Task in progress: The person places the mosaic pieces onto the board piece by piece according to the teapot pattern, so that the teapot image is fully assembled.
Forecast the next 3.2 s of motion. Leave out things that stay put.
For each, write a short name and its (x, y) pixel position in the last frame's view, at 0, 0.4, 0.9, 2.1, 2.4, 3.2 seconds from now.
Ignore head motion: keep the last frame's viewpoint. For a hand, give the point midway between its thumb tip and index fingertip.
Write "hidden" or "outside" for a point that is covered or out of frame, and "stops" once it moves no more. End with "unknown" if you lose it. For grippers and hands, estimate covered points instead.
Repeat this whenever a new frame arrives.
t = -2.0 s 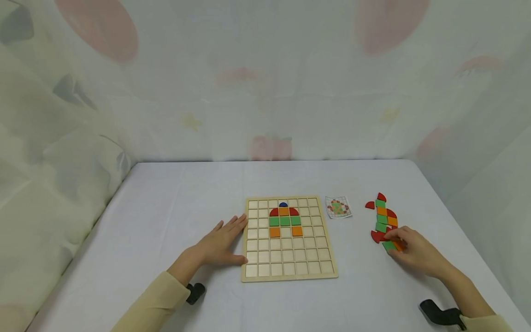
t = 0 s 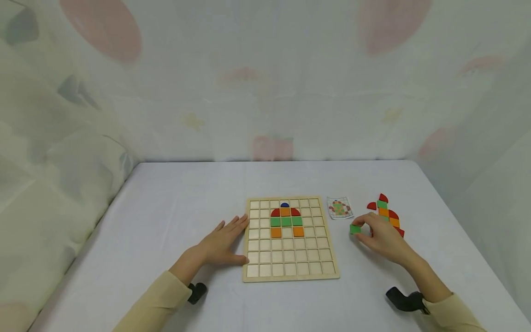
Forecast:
green square tile: (355, 230) (329, 225) (302, 227) (287, 231) stops
right hand: (349, 233) (324, 229) (295, 230) (280, 235) (280, 234) (310, 227)

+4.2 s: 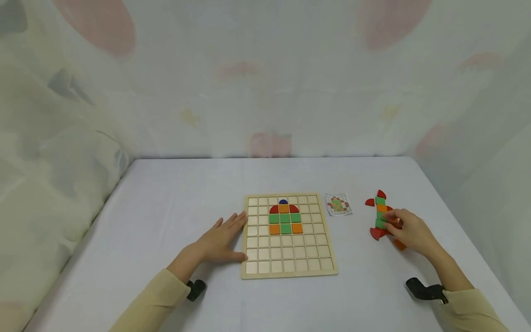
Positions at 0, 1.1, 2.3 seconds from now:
green square tile: (380, 223) (379, 220) (361, 212)
right hand: (381, 225) (375, 224) (356, 216)

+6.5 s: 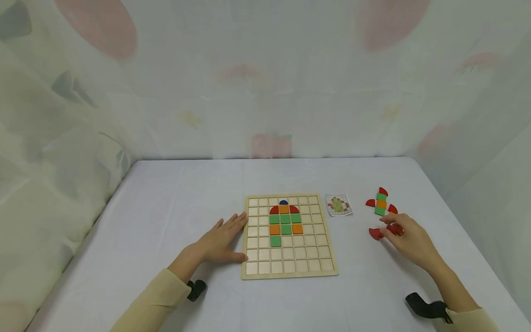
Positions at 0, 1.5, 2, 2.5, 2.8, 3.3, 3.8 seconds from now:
orange square tile: hidden (401, 242) (396, 235) (369, 226) (351, 225) (322, 226) (300, 232)

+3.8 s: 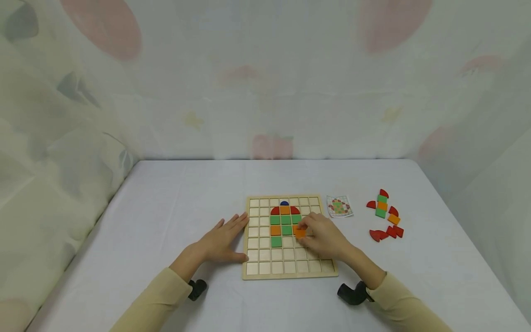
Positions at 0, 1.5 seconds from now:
orange square tile: (300, 233) (287, 241)
right hand: (293, 237) (283, 241)

